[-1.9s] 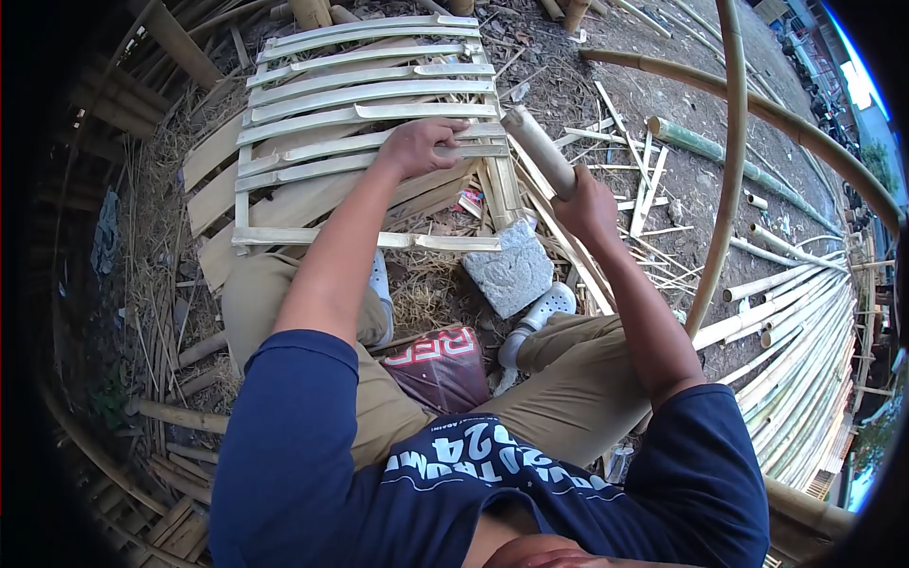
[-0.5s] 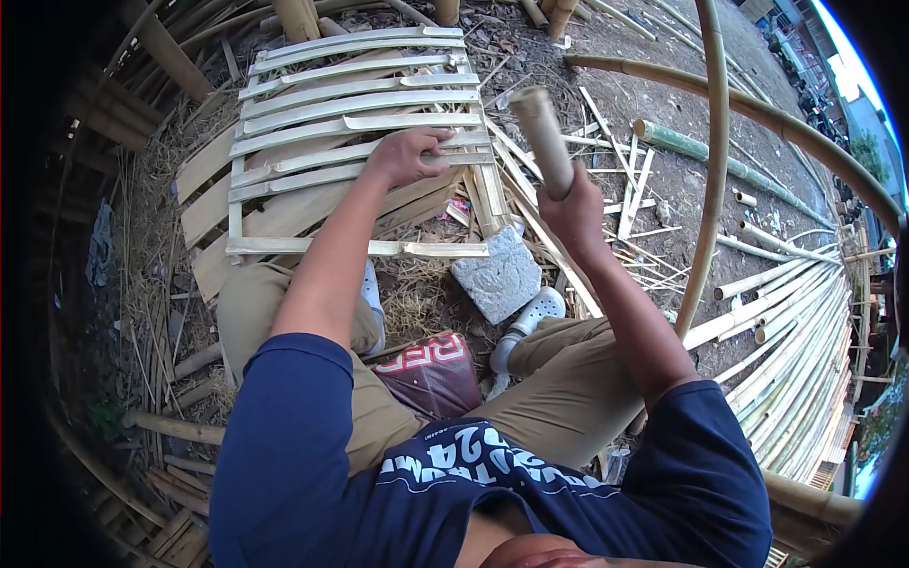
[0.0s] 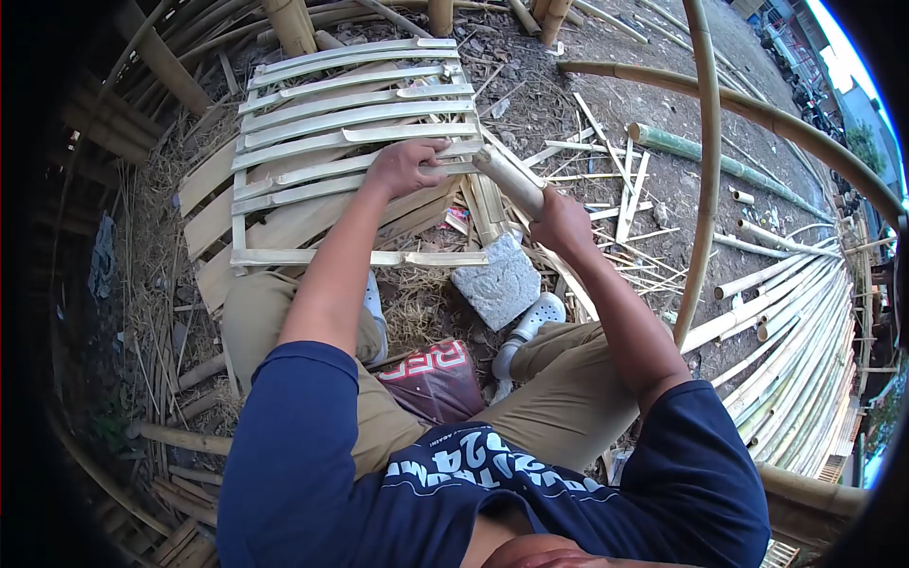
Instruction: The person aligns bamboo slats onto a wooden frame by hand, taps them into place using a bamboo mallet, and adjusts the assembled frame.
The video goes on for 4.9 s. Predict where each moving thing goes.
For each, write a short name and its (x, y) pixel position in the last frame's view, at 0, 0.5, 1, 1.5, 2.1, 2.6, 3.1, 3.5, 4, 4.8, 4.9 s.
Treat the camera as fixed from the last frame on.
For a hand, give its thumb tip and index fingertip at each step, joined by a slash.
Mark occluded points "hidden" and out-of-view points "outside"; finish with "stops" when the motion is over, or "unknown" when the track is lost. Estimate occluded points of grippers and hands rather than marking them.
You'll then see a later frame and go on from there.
short bamboo tube mallet: (516, 185) (523, 173) (523, 179) (545, 145) (535, 160) (544, 166) (546, 164) (547, 169) (549, 170) (533, 184) (533, 183)
loose pale bamboo slat: (361, 257) (361, 257) (361, 257) (361, 257) (361, 257) (361, 257) (361, 257) (358, 255) (367, 247) (369, 224) (369, 223)
left hand: (440, 176)/(431, 166) (442, 177)/(441, 161) (444, 170)/(438, 155) (444, 172)/(432, 162) (446, 176)/(447, 153) (447, 178)/(437, 165) (459, 192)/(451, 187) (430, 264)/(449, 232) (445, 268)/(451, 241) (448, 226)/(451, 200) (447, 227)/(451, 202)
right hand: (537, 222)/(546, 205) (545, 213)/(555, 198) (546, 213)/(554, 197) (546, 190)/(561, 177) (550, 201)/(562, 190) (533, 205)/(546, 196) (539, 201)/(551, 192) (537, 205)/(546, 193) (540, 203)/(549, 195) (518, 208)/(516, 205) (518, 208)/(517, 205)

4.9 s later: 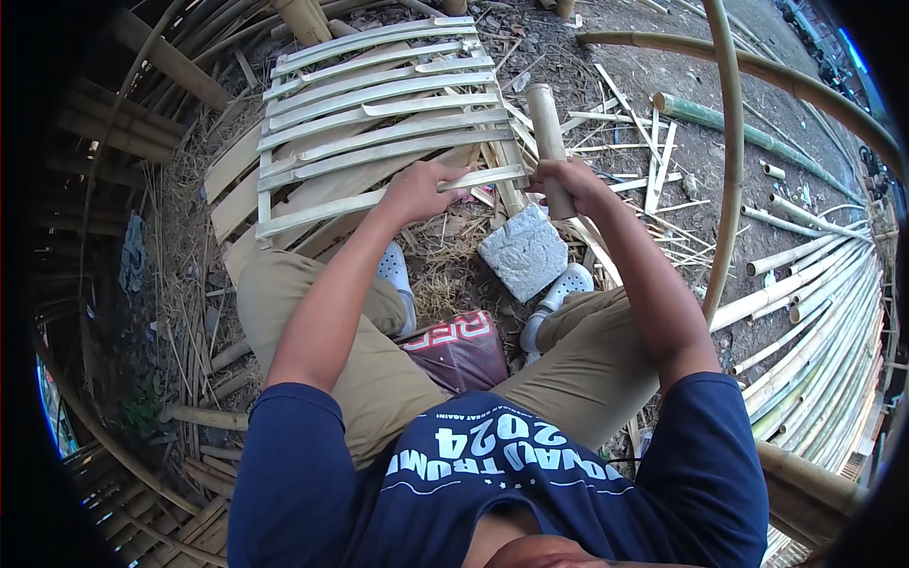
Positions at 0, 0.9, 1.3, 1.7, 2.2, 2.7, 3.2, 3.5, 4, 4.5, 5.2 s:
short bamboo tube mallet: (550, 149) (547, 147) (547, 146) (545, 147) (549, 140) (539, 132) (540, 131) (538, 131) (537, 132) (541, 132) (542, 145)
right hand: (536, 174)/(536, 172) (532, 172)/(535, 169) (531, 173)/(535, 168) (532, 178)/(536, 173) (526, 177)/(539, 165) (521, 176)/(537, 150) (522, 176)/(537, 148) (521, 176)/(536, 150) (521, 175)/(535, 148) (522, 175)/(533, 149) (523, 187)/(527, 166)

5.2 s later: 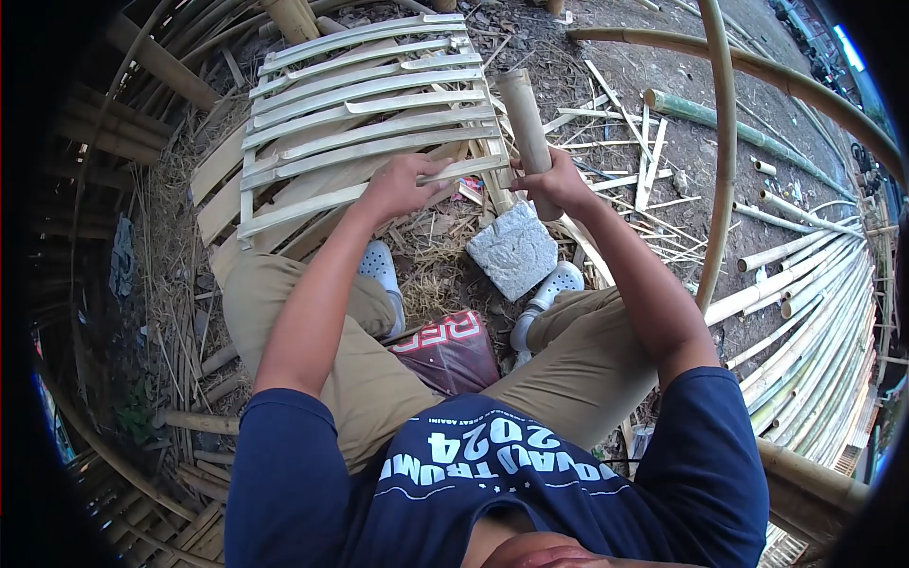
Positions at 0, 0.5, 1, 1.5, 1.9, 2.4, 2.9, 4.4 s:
short bamboo tube mallet: (531, 142) (531, 142) (522, 144) (521, 126) (525, 125) (539, 141) (534, 159) (535, 147)
left hand: (445, 186)/(451, 161) (446, 194)/(452, 171) (444, 200)/(451, 173) (448, 178)/(452, 154) (469, 177)/(461, 144) (500, 176)/(473, 150) (468, 169)/(452, 152) (423, 183)/(409, 171)
right hand: (513, 185)/(517, 163) (515, 184)/(516, 163) (507, 188)/(511, 171) (503, 161)/(510, 146) (531, 171)/(539, 155) (543, 190)/(552, 177) (559, 203)/(566, 187) (559, 191)/(567, 174)

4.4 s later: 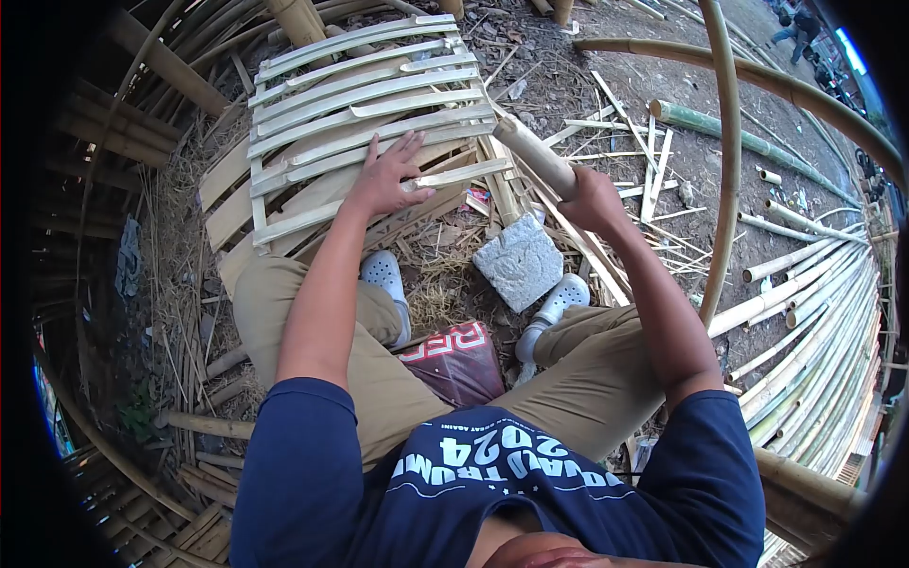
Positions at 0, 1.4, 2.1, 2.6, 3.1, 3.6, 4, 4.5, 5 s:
short bamboo tube mallet: (541, 160) (535, 162) (541, 147) (524, 135) (528, 134) (530, 125) (527, 132) (554, 99) (531, 130)
left hand: (430, 195)/(417, 183) (378, 168)/(372, 141) (413, 151)/(415, 130) (454, 136)/(455, 96) (443, 127)/(454, 97) unknown
right hand: (565, 204)/(573, 187) (556, 210)/(564, 190) (559, 189)/(570, 176) (555, 165)/(562, 154) (564, 159)/(565, 148) (565, 150)/(566, 141) (566, 146)/(565, 140) (574, 129)/(581, 113) (570, 147)/(565, 133)

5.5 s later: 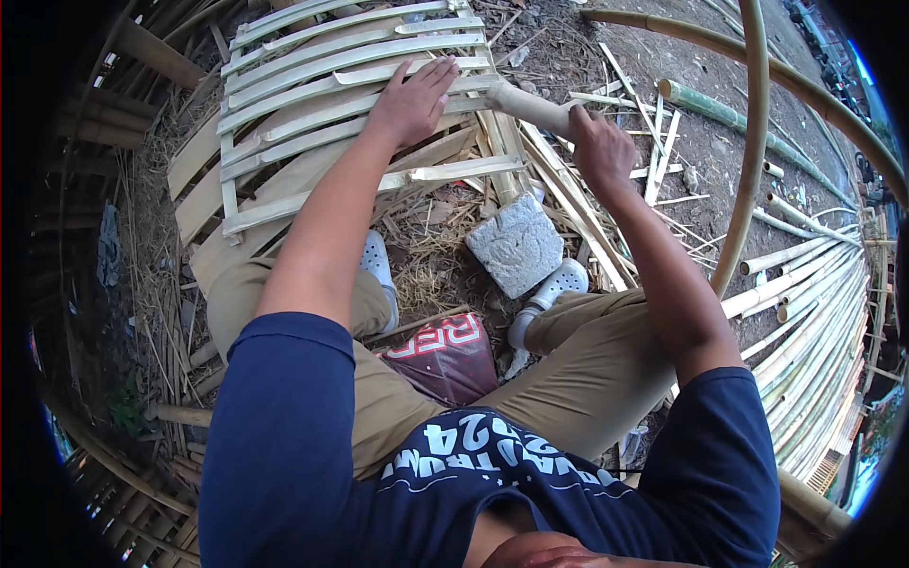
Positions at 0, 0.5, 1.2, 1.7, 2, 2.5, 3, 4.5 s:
short bamboo tube mallet: (537, 111) (541, 110) (541, 110) (539, 97) (541, 112) (539, 101) (578, 80) (537, 106)
right hand: (585, 130)/(577, 117) (584, 135)/(579, 115) (584, 140)/(578, 120) (581, 125)/(579, 115) (584, 140)/(580, 123) (586, 131)/(581, 115) (590, 119)/(596, 101) (575, 137)/(575, 122)

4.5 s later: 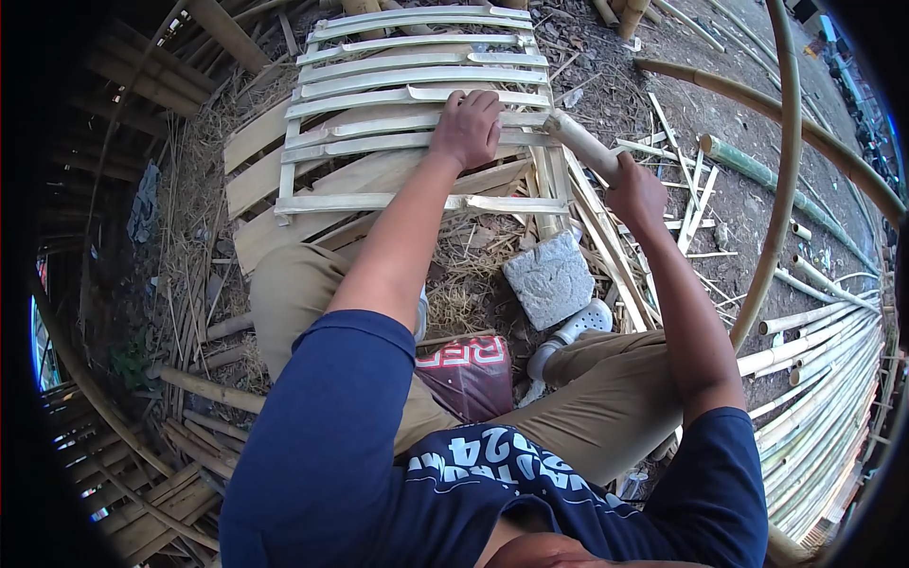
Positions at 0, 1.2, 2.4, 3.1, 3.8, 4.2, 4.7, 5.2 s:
short bamboo tube mallet: (588, 149) (606, 136) (610, 175) (630, 184) (580, 178) (586, 174) stops
loose pale bamboo slat: (420, 202) (420, 202) (420, 202) (415, 210) (415, 222) stops
left hand: (495, 124)/(502, 107) (483, 118)/(481, 116) (493, 143)/(509, 121) (519, 233)/(543, 202) (496, 230)/(511, 222) (489, 234)/(499, 230) (497, 230)/(502, 226) (489, 229)/(496, 223)
right hand: (620, 182)/(621, 168) (611, 186)/(627, 163) (581, 214)/(599, 205) (601, 198)/(612, 202) (554, 196)/(568, 197) (561, 188)/(570, 192) (558, 189)/(569, 192) (563, 182)/(573, 191)

